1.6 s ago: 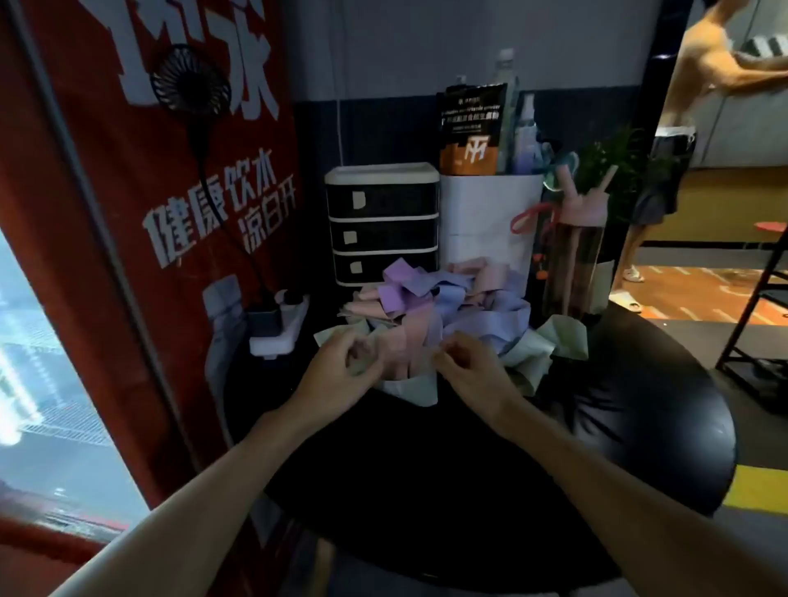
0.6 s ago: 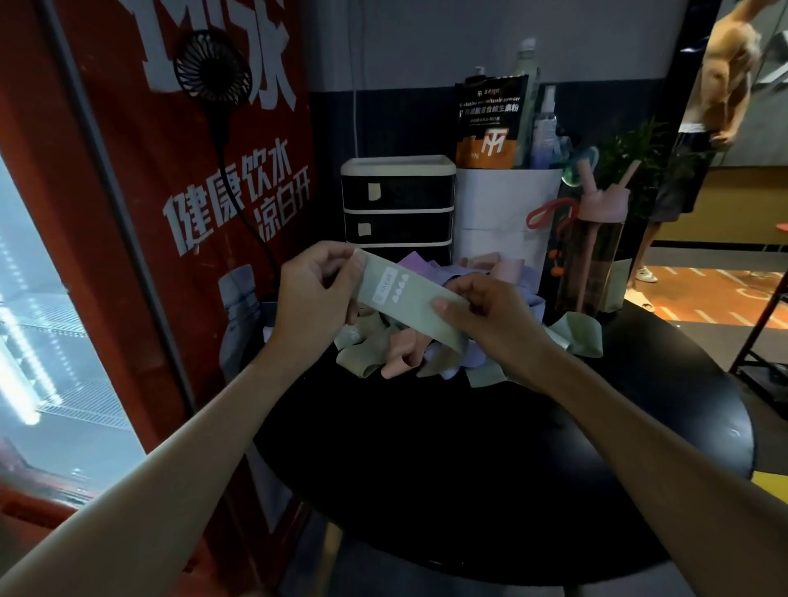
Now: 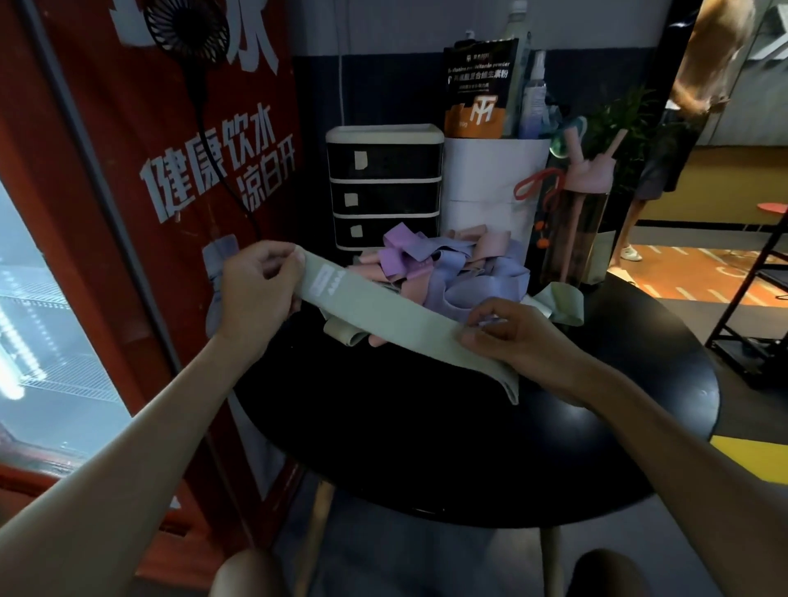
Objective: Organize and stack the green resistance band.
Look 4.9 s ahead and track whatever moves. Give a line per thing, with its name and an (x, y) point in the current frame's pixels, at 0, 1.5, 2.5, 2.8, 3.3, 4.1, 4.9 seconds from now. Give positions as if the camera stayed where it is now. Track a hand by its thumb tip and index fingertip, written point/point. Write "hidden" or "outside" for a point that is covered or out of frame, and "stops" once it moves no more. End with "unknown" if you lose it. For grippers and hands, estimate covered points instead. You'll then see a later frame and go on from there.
green resistance band: (406, 325) (409, 401) (409, 401) (409, 401) (409, 401) (409, 401) hidden
green resistance band: (345, 330) (359, 314) (374, 265) (379, 290) (420, 287) (393, 312) (409, 399)
pink resistance band: (416, 289) (416, 289) (416, 289) (416, 289) (416, 289) (416, 289) (397, 337)
left hand: (298, 249)/(302, 251) (355, 313)/(350, 311) (353, 257)/(351, 243) (376, 261)/(372, 234) (390, 219)/(398, 233) (313, 242)/(315, 252) (314, 363)/(313, 339)
right hand: (462, 335)/(462, 329) (413, 390)/(416, 388) (389, 271)/(387, 299) (414, 255)/(423, 247) (436, 240)/(420, 228) (441, 333)/(436, 314) (410, 356)/(407, 334)

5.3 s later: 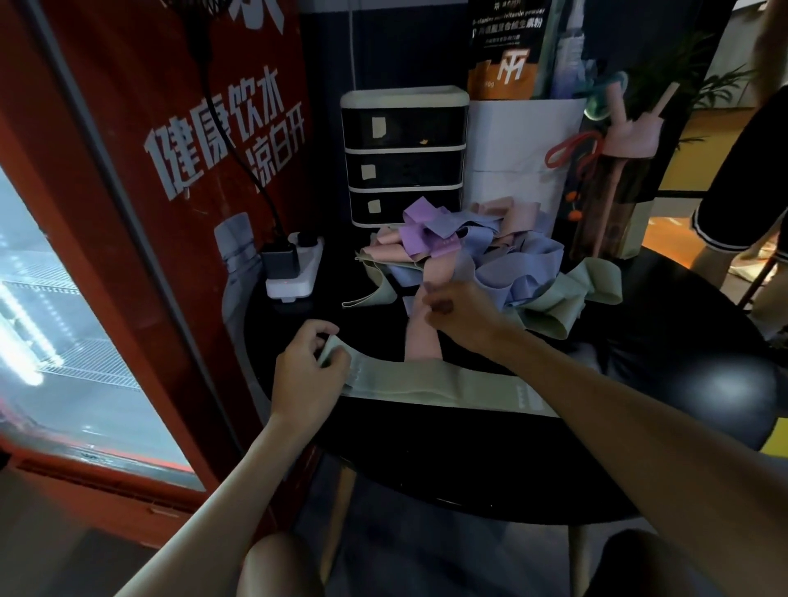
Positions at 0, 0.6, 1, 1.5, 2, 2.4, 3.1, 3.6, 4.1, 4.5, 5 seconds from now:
green resistance band: (437, 383) (438, 385) (440, 390) (464, 394) (466, 397) (466, 399) (446, 396) stops
green resistance band: (377, 289) (377, 289) (377, 289) (377, 289) (377, 289) (377, 289) (375, 289) (375, 291) (340, 270) (342, 249) (362, 251)
pink resistance band: (426, 314) (417, 293) (424, 297) stops
left hand: (338, 350)/(341, 331) (341, 351)/(341, 331) (337, 349)/(344, 329) (344, 351)/(351, 341) (382, 398)/(381, 372) (377, 399)/(381, 376) (353, 313)/(344, 291) (351, 316)/(348, 308) (311, 249)/(314, 257) (312, 187)/(322, 193) (296, 145)/(307, 148)
right hand: (436, 317)/(428, 323) (427, 324)/(421, 302) (490, 404)/(479, 358) (551, 411)/(537, 362) (547, 413)/(536, 370) (545, 408)/(536, 385) (431, 377)/(436, 371) (432, 375)/(439, 372) (414, 326)/(419, 319) (351, 273)/(353, 241) (389, 274)/(390, 266)

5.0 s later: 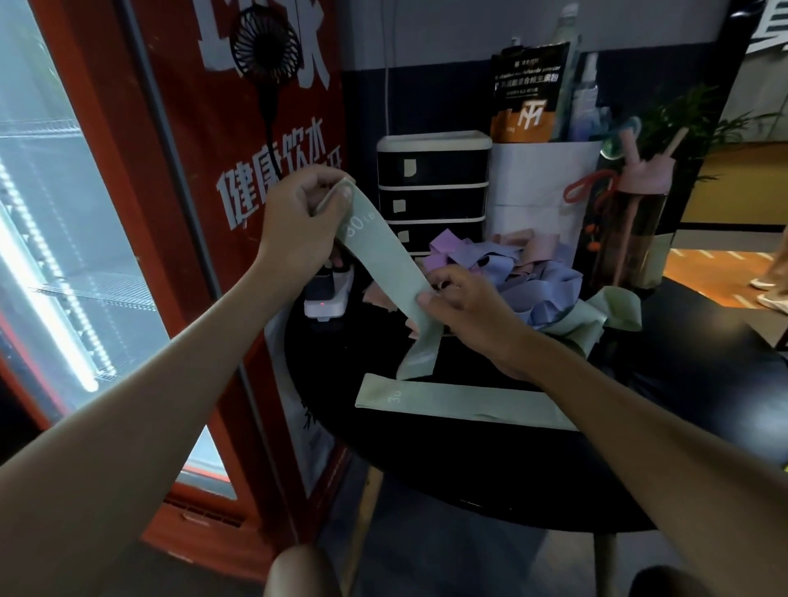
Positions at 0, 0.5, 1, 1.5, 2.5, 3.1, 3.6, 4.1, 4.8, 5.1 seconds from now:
green resistance band: (396, 273) (446, 317) (473, 389) (473, 403) stops
green resistance band: (576, 327) (576, 327) (576, 327) (576, 327) (576, 327) (583, 330) (578, 338) (561, 281) (506, 294) (480, 291)
left hand: (346, 186)/(354, 188) (341, 232)/(348, 236) (369, 346)/(371, 349) (372, 365)/(373, 354) (413, 397)/(416, 371) (550, 346)/(542, 328) (537, 319)/(526, 325) (527, 237)/(545, 246) (503, 209)/(505, 189) (460, 196)/(460, 193)
right hand: (419, 294)/(420, 287) (529, 342)/(524, 337) (590, 375)/(592, 372) (583, 387)/(580, 383) (547, 423)/(547, 404) (571, 391)/(572, 390) (575, 381)/(572, 388) (571, 290)/(583, 257) (520, 243)/(517, 249) (495, 311)/(498, 308)

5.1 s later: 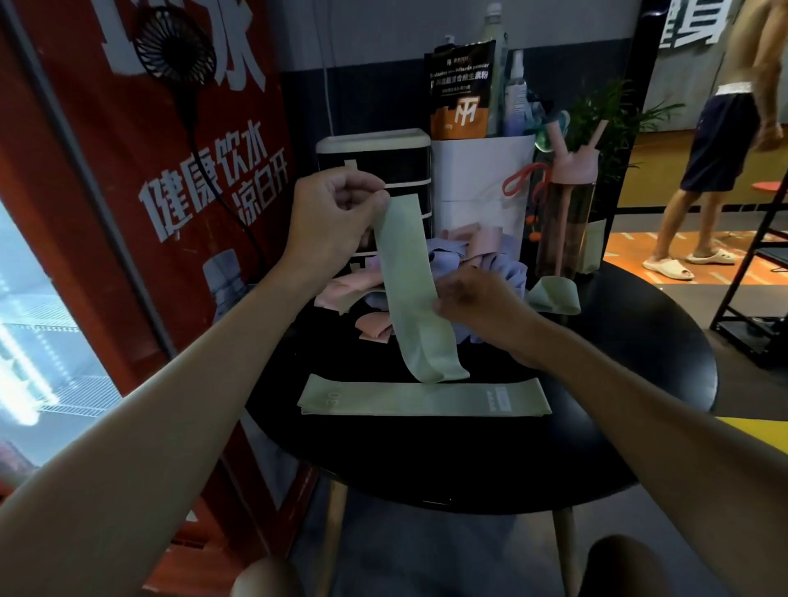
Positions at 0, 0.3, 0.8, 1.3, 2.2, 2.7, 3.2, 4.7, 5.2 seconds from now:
green resistance band: (410, 289) (396, 291) (382, 303) (380, 291) (413, 290) (412, 353) (421, 389) (446, 398) (421, 397)
left hand: (383, 196)/(383, 193) (347, 200)/(345, 197) (352, 220)/(376, 183) (358, 221)/(361, 177) (382, 309)/(388, 308) (342, 345)/(343, 332) (331, 362)/(323, 354) (414, 413)/(422, 393) (389, 363)/(392, 355)
right hand: (431, 307)/(432, 304) (436, 317)/(435, 329) (380, 302)/(380, 278) (385, 274)/(383, 269) (469, 231)/(470, 233) (511, 323)/(520, 299) (523, 369)/(515, 362) (497, 412)/(491, 391) (423, 347)/(428, 336)

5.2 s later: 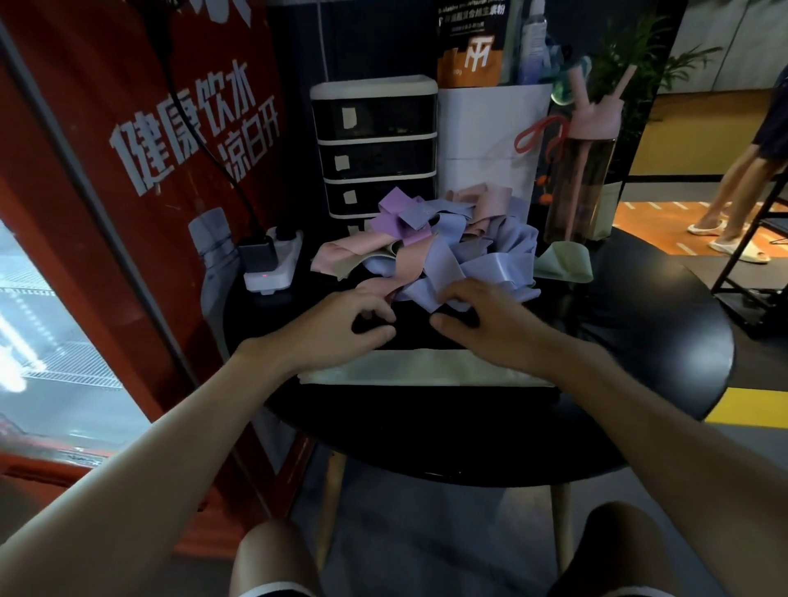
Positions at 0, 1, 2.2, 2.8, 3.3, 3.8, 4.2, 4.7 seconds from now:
green resistance band: (352, 262) (360, 239) (367, 196) (411, 154) (425, 148) (422, 249) (426, 311) (430, 365)
left hand: (392, 331)/(396, 322) (338, 262)/(332, 262) (374, 140)/(383, 131) (387, 210)/(384, 196) (395, 226)/(391, 225) (347, 276)/(352, 269) (333, 304)/(327, 293) (335, 326)/(334, 316)
right hand: (431, 315)/(435, 303) (383, 331)/(390, 292) (389, 214)/(399, 186) (429, 153)/(424, 156) (484, 122)/(475, 111) (515, 232)/(515, 229) (525, 305)/(534, 278) (535, 346)/(531, 310)

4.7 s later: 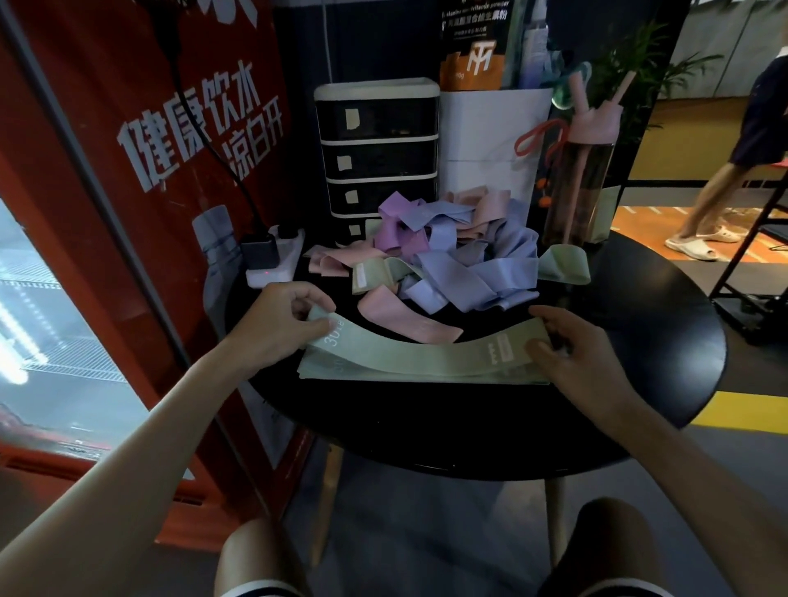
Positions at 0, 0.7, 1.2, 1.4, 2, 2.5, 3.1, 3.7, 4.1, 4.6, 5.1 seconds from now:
green resistance band: (425, 358) (423, 363) (426, 364) (425, 366) (397, 365) (419, 358) stops
green resistance band: (382, 272) (382, 272) (382, 272) (382, 272) (382, 272) (391, 270) (389, 234) (380, 193) (356, 213) (387, 217) (410, 240)
left hand: (334, 322)/(333, 312) (341, 382)/(349, 358) (337, 381)/(348, 352) (338, 382)/(347, 358) (348, 362)/(356, 345) (390, 264)/(390, 255) (380, 178)/(378, 188) (361, 93)/(367, 114) (342, 72)/(355, 94) (316, 84)/(335, 83) (339, 119)/(352, 117)
right hand: (530, 344)/(526, 310) (507, 384)/(495, 358) (506, 381)/(495, 356) (506, 380)/(496, 357) (412, 374)/(405, 348) (413, 374)/(408, 356) (413, 371)/(408, 353) (399, 224)/(411, 206) (401, 211)/(401, 205) (435, 207)/(410, 211) (442, 217)/(421, 241)

